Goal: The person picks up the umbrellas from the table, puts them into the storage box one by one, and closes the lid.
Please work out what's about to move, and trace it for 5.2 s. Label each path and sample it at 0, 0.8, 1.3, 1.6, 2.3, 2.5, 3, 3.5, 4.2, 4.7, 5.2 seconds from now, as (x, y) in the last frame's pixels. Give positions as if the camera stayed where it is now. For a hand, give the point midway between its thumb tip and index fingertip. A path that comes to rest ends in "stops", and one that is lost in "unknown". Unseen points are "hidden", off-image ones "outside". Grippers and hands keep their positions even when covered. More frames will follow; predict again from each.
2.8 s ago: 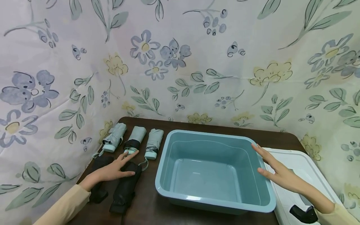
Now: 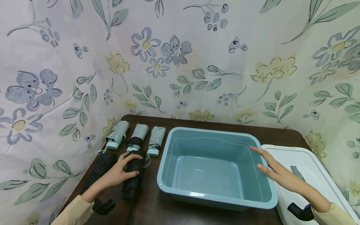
black folded umbrella: (133, 174) (142, 163) (144, 153) (147, 149) (159, 142) (164, 144) (175, 145) (190, 148) (207, 155) (215, 158) (223, 163)
left hand: (139, 166) (144, 152) (146, 142) (149, 138) (159, 129) (165, 130) (178, 132) (195, 135) (212, 143) (220, 148) (228, 154)

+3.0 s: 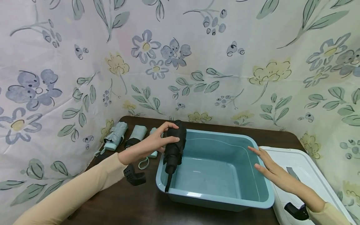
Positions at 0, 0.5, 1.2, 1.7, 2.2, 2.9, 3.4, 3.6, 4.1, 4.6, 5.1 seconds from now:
black folded umbrella: (175, 145) (189, 147) (205, 155) (214, 158) (222, 163) (231, 173) (233, 178) stops
left hand: (178, 133) (194, 136) (211, 144) (218, 149) (227, 154) (236, 165) (239, 170) (238, 171) (238, 174) (237, 175) (231, 169)

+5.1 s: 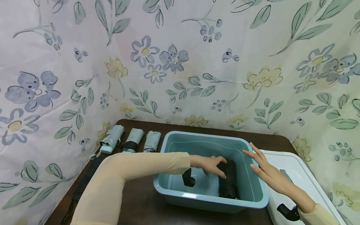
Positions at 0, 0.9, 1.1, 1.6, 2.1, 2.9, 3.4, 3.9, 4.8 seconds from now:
left hand: (227, 170) (216, 157) (213, 156) (198, 153) (177, 147) (150, 152) (139, 161) (128, 167) (111, 171)

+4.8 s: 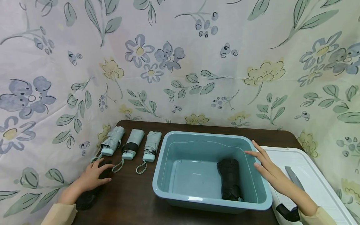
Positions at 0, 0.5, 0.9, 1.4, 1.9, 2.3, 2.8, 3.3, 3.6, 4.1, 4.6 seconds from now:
black folded umbrella: (94, 181) (94, 181) (95, 179) (94, 179) (97, 178) (101, 177) (105, 171) (109, 167) (111, 162) (117, 160) (125, 158)
left hand: (111, 173) (105, 177) (103, 180) (102, 180) (104, 176) (108, 172) (110, 164) (114, 156) (115, 151) (124, 147) (133, 144)

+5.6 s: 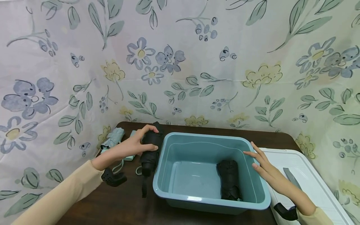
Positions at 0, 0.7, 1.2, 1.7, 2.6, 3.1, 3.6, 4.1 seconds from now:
black folded umbrella: (151, 149) (168, 150) (179, 158) (187, 159) (200, 163) (210, 169) (217, 174) (218, 176)
left hand: (156, 140) (173, 141) (185, 148) (193, 150) (206, 156) (216, 161) (224, 167) (224, 170)

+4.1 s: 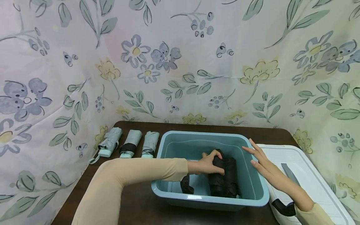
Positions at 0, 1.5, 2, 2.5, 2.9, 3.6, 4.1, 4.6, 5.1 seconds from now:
left hand: (223, 168) (218, 171) (218, 169) (216, 168) (215, 167) (218, 164) (220, 164) (218, 158) (211, 148)

